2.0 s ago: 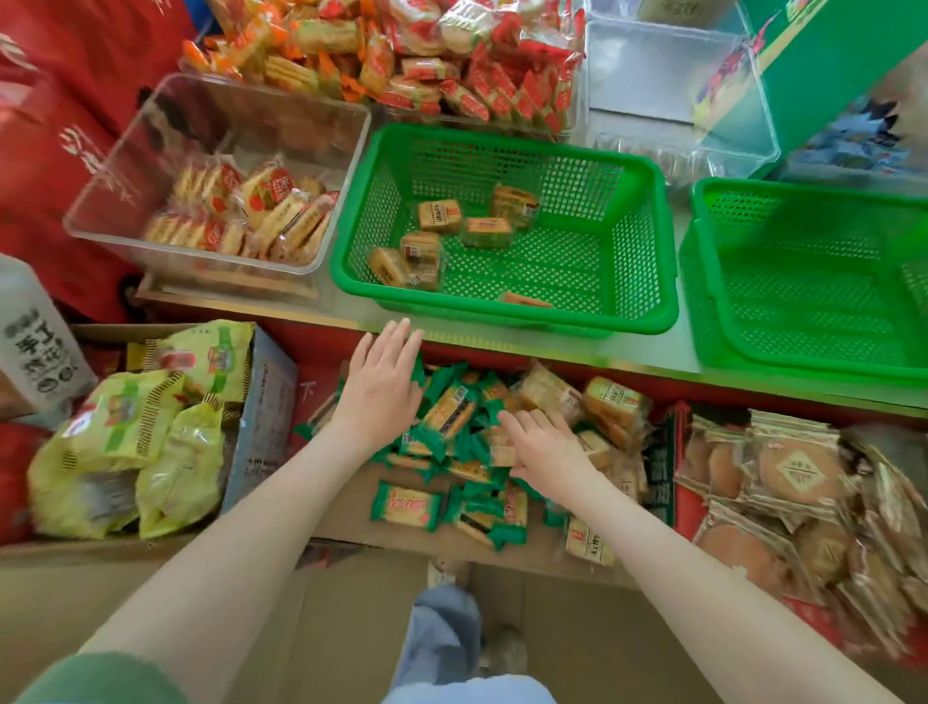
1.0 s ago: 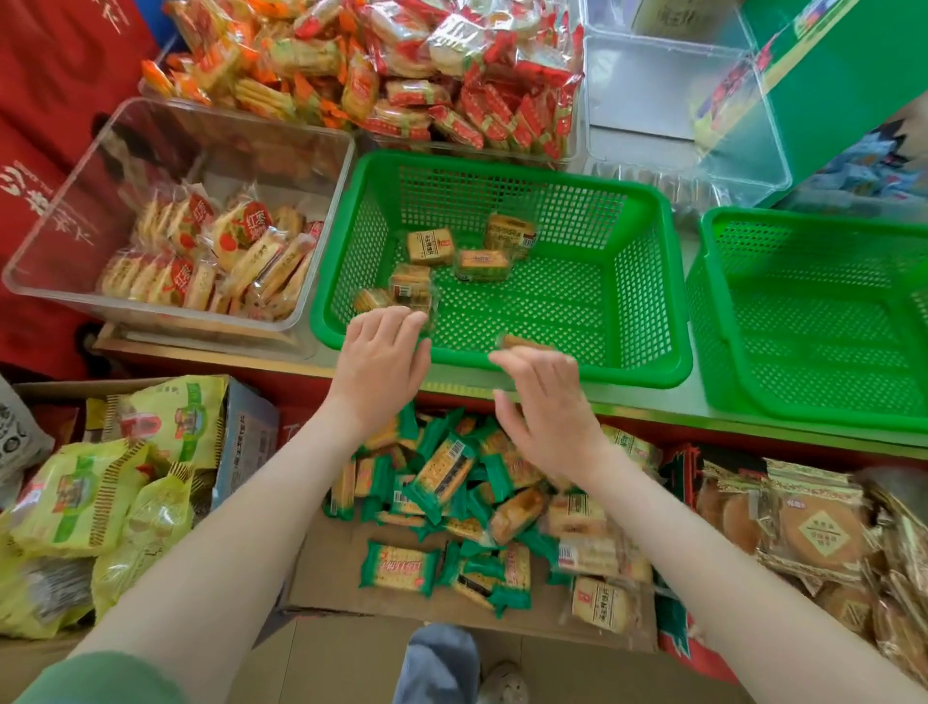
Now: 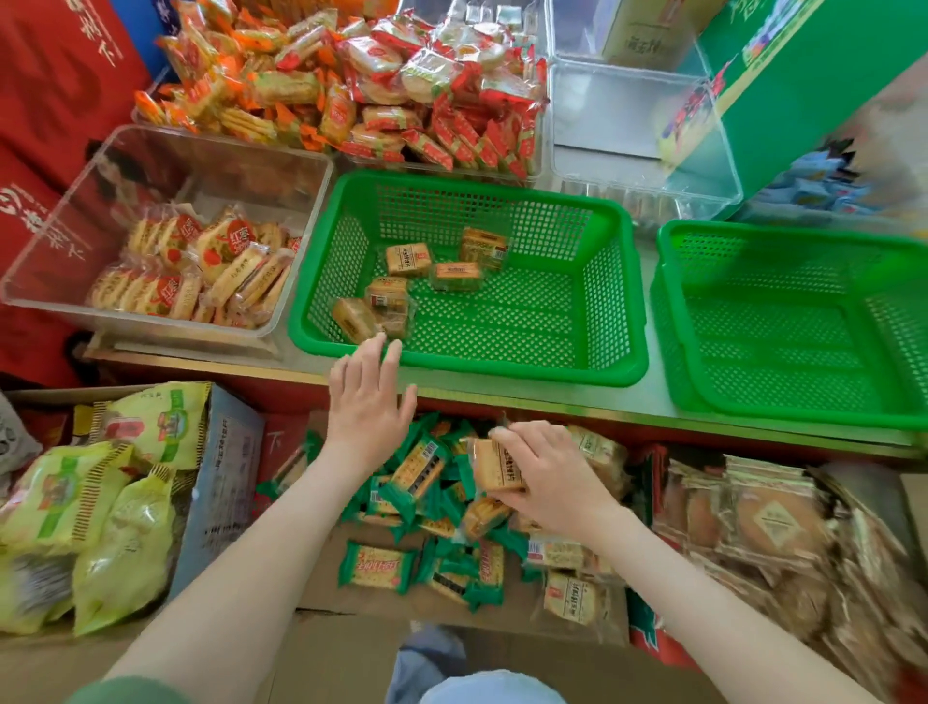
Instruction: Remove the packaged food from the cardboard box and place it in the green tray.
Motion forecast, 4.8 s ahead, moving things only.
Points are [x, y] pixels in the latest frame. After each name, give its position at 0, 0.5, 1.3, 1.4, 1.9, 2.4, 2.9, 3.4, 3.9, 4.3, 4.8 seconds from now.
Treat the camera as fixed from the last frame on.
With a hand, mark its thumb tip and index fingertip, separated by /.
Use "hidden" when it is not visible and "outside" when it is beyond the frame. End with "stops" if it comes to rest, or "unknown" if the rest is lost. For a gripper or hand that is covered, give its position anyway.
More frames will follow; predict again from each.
small clear-wrapped toast pack: [494, 464] hidden hidden hidden hidden [518, 510] stops
pair of small toast packs: [471, 261] [471, 261] [471, 261] [473, 258] [470, 271] [526, 298] [596, 461] [588, 457] hidden hidden hidden
small clear-wrapped toast pack: [386, 292] [386, 292] [398, 290] [400, 290] [397, 288] [458, 293] [560, 407] [538, 434] [533, 443] stops
pair of small toast packs: [368, 319] [368, 319] [368, 319] [368, 319] [368, 319] [368, 319] [368, 319] [368, 319] [368, 319] [416, 319] [415, 295]
left hand: [408, 386]/[390, 348] [374, 499]/[378, 449] [412, 316]/[395, 258] [402, 317]/[402, 269] [389, 323]/[408, 284] [437, 312]/[476, 287] [527, 433]/[566, 395] [535, 475]/[551, 427] [392, 347]/[390, 327] [407, 344]/[390, 287] [404, 284]/[388, 286]
right hand: [492, 497]/[496, 431] [500, 533]/[502, 465] [457, 300]/[450, 247] [465, 289]/[456, 264] [471, 283]/[477, 243] [535, 323]/[544, 276] [591, 500]/[620, 440] [547, 520]/[584, 439] [557, 414]/[569, 369] [434, 326]/[411, 261] [424, 285]/[434, 274]

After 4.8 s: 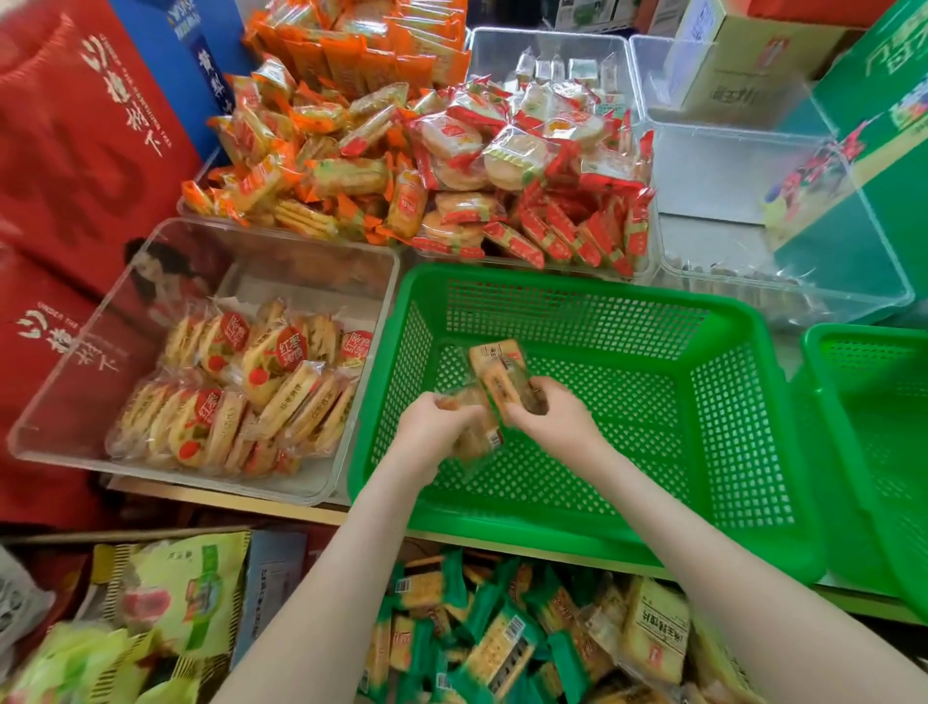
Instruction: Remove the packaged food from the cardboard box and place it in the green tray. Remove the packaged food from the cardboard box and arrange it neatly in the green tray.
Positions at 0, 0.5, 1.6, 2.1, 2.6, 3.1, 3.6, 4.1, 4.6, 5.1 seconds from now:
small toast pack with printed label: [494, 354] [493, 359] [662, 588] [647, 627] [637, 625] stops
pair of small toast packs: [487, 409] [447, 388] [583, 553] [626, 671] [554, 656] stops
left hand: [480, 408]/[457, 404] [468, 388]/[428, 378] [636, 630]/[571, 528] outside/[605, 626] outside/[505, 597] [517, 691]/[501, 584] outside/[635, 631] outside outside [866, 651]/[875, 605]
right hand: [502, 407]/[512, 388] [500, 391]/[496, 333] [670, 663]/[696, 584] outside/[668, 622] outside/[630, 654] outside/[577, 642] outside/[708, 660] outside outside outside

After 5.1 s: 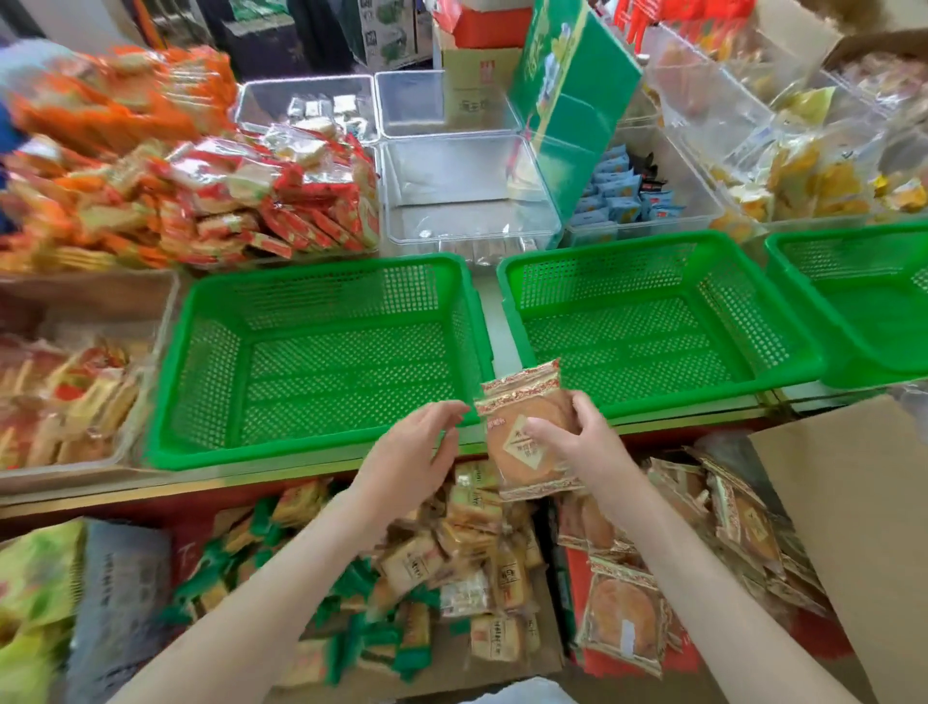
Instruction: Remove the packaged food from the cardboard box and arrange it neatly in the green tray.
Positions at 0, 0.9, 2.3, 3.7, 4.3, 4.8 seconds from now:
wrapped round brown cakes: [526, 435] [216, 410] hidden [204, 410] stops
wrapped round brown cake: hidden hidden [575, 489] [511, 435] [245, 394] [257, 388]
wrapped round brown cake: hidden hidden [629, 512] [583, 427] [300, 391] [295, 397]
left hand: [453, 429]/[465, 404] [158, 424]/[160, 392] [609, 507]/[612, 477] [505, 424]/[506, 417] [205, 371]/[207, 383] [221, 391]/[216, 374]
right hand: [523, 417]/[545, 400] [184, 419]/[236, 391] [666, 509]/[684, 514] [600, 426]/[599, 411] [277, 360]/[281, 370] [239, 392]/[274, 368]

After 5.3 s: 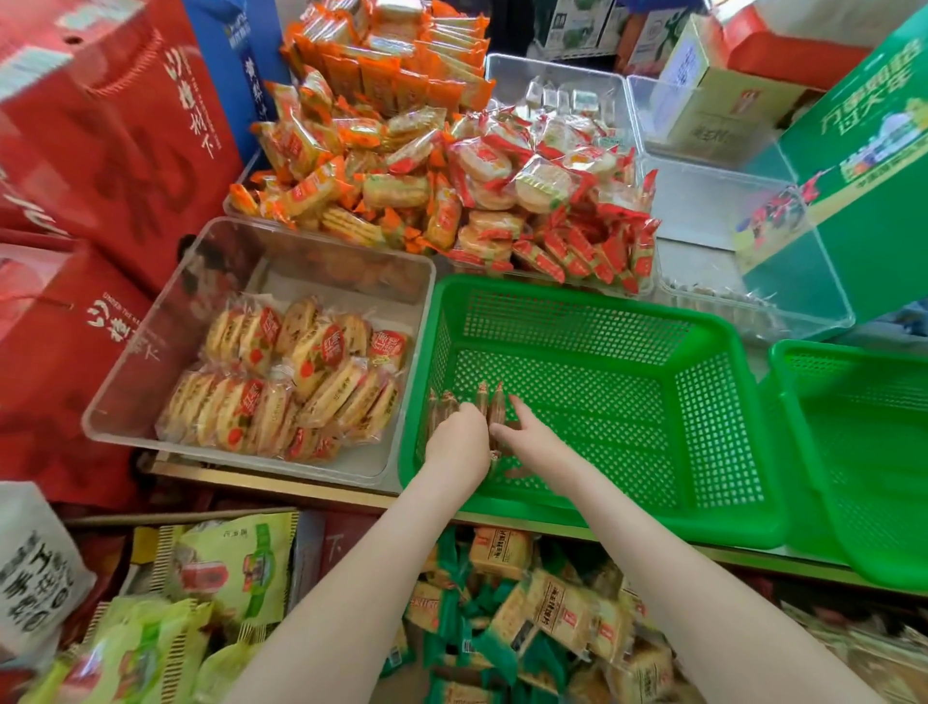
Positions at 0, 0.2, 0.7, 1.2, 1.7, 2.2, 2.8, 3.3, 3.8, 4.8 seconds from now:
wrapped round brown cake: [481, 406] [465, 402] [462, 417] [458, 432] stops
wrapped round brown cake: [499, 417] [484, 425] [480, 436] [473, 431] stops
wrapped round brown cake: hidden hidden hidden [885, 683] [885, 683] [900, 684] outside outside [699, 442] [508, 436]
wrapped round brown cake: hidden hidden hidden hidden hidden outside outside outside [684, 454] [514, 437]
left hand: [469, 432]/[464, 416] [464, 427]/[459, 412] [468, 440]/[477, 385] [536, 443]/[521, 399] [885, 636]/[888, 603] outside/[863, 630] outside outside [693, 457]/[697, 427] [495, 432]/[497, 388]
right hand: [488, 423]/[511, 388] [473, 435]/[488, 397] [486, 451]/[495, 415] [573, 482]/[561, 442] outside outside outside outside [723, 491]/[743, 489] [513, 437]/[526, 401]

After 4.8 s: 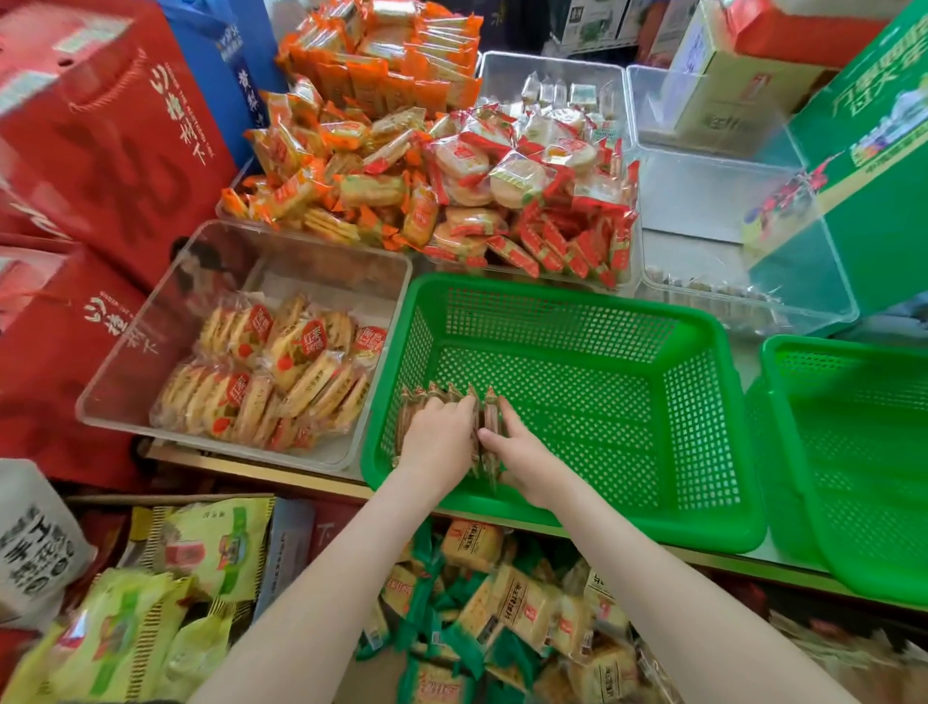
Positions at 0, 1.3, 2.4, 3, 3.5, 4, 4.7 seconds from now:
wrapped round brown cake: [473, 428] [457, 439] stops
wrapped round brown cake: [492, 431] [470, 438] stops
wrapped round brown cake: hidden hidden outside [873, 693] [860, 685] [849, 684] outside
left hand: [462, 424]/[467, 381] [567, 450]/[565, 418] outside/[848, 692] outside/[844, 643] outside/[838, 644] outside/[840, 667] outside
right hand: [480, 429]/[499, 395] [608, 468]/[592, 445] outside outside outside outside outside

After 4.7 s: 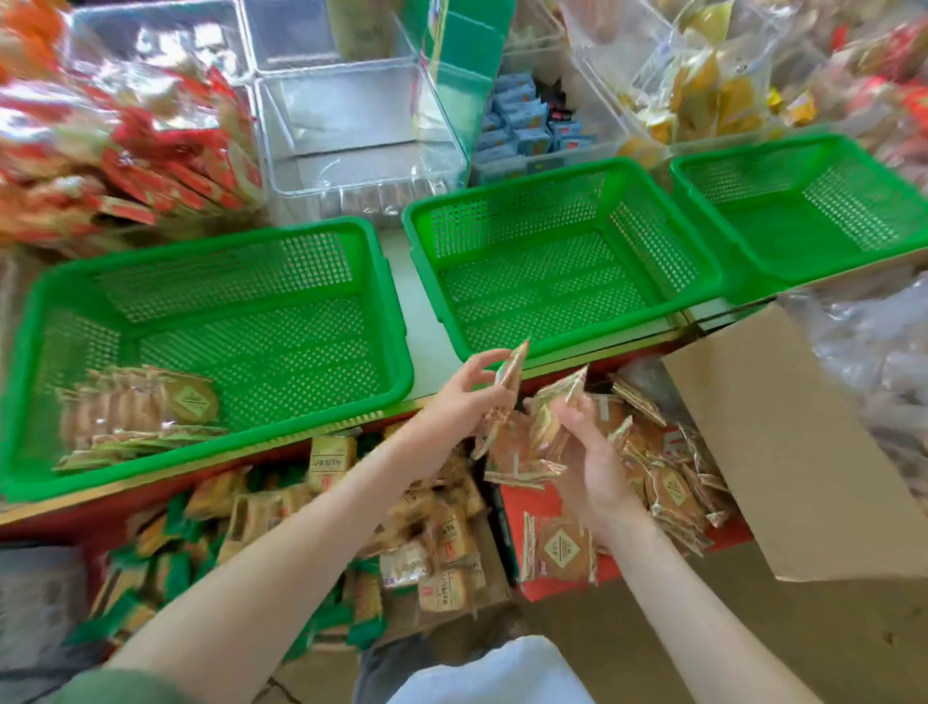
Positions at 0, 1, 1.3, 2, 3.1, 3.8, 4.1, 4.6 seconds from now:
wrapped round brown cake: [503, 395] [223, 395] [210, 392] [190, 404] [190, 404] [190, 404] [190, 404] hidden
wrapped round brown cake: [554, 417] [249, 389] [231, 404] [226, 400] [226, 400] [226, 400] [226, 400] hidden
wrapped round brown cake: hidden hidden hidden hidden [616, 440] [628, 429] [534, 391] [203, 361]
wrapped round brown cake: [673, 491] hidden hidden hidden [676, 486] [662, 454] [571, 391] [276, 330]
left hand: [515, 394]/[515, 356] [172, 406]/[168, 341] [161, 396]/[149, 333] [320, 375]/[313, 341] [625, 478]/[618, 436] [635, 448]/[623, 383] [530, 394]/[525, 334] [192, 366]/[169, 339]
right hand: [544, 412]/[537, 399] [184, 370]/[245, 357] [170, 392]/[213, 372] [389, 383]/[380, 362] [658, 491]/[689, 474] [659, 462]/[662, 434] [569, 407]/[574, 368] [264, 342]/[287, 330]

